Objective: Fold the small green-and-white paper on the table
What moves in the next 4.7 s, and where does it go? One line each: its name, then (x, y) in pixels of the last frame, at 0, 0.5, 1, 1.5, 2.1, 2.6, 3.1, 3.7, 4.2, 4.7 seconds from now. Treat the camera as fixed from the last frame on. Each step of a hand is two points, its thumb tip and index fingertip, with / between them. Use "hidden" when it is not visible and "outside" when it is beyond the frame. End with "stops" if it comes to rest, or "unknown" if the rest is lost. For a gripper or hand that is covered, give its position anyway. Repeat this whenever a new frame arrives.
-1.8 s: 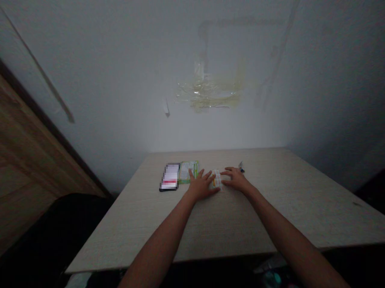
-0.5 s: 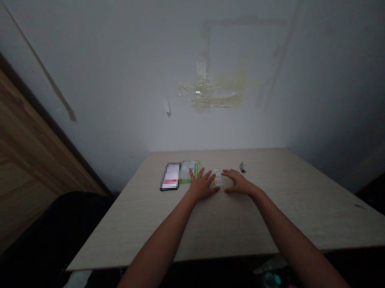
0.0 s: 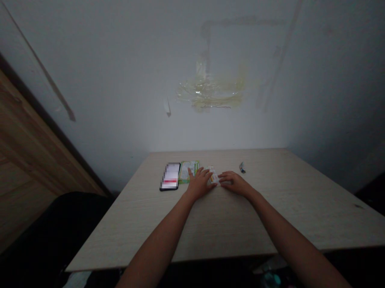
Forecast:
left hand: (216, 185)/(214, 174) (217, 190)/(215, 177) (216, 184)/(215, 178) (215, 185)/(213, 178) (215, 185)/(208, 168) (214, 185)/(209, 169) (214, 185)/(213, 177) stops
right hand: (222, 185)/(219, 183) (220, 186)/(218, 184) (219, 186)/(218, 185) (220, 183)/(219, 185) (224, 181)/(216, 171) (224, 180)/(219, 176) (224, 181)/(220, 177) (224, 186)/(219, 178) (226, 183)/(220, 178) (229, 182)/(222, 178)

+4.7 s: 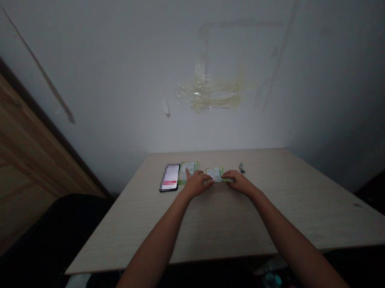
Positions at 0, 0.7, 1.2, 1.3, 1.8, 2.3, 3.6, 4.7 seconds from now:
left hand: (214, 182)/(214, 180) (210, 179)/(209, 174) (210, 178)/(207, 168) (210, 178)/(209, 171) (210, 179)/(212, 176) (211, 179)/(214, 174) (213, 181)/(211, 176) (213, 181)/(211, 177)
right hand: (229, 183)/(222, 178) (224, 177)/(226, 180) (223, 178)/(224, 169) (223, 178)/(223, 168) (221, 179)/(217, 176) (221, 179)/(217, 176) (220, 184)/(218, 183) (217, 177)/(218, 176)

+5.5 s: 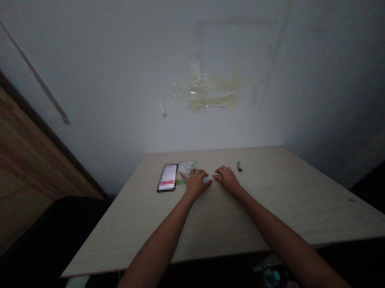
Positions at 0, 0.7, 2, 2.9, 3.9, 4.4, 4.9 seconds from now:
right hand: (214, 176)/(216, 175) (219, 176)/(218, 176) (216, 182)/(211, 180) (216, 184)/(211, 181) (217, 183)/(211, 180) (218, 181)/(212, 180) (222, 177)/(218, 175)

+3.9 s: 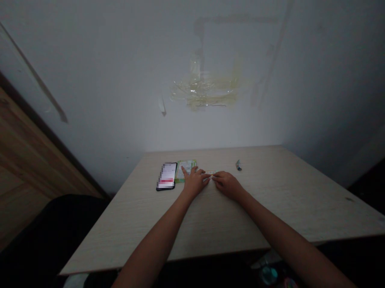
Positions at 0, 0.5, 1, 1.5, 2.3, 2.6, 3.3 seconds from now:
right hand: (216, 182)/(210, 179) (217, 180)/(211, 178) (221, 176)/(217, 174) (218, 177)/(218, 176) (223, 173)/(222, 172) (221, 175)/(219, 173) (217, 176)/(219, 175)

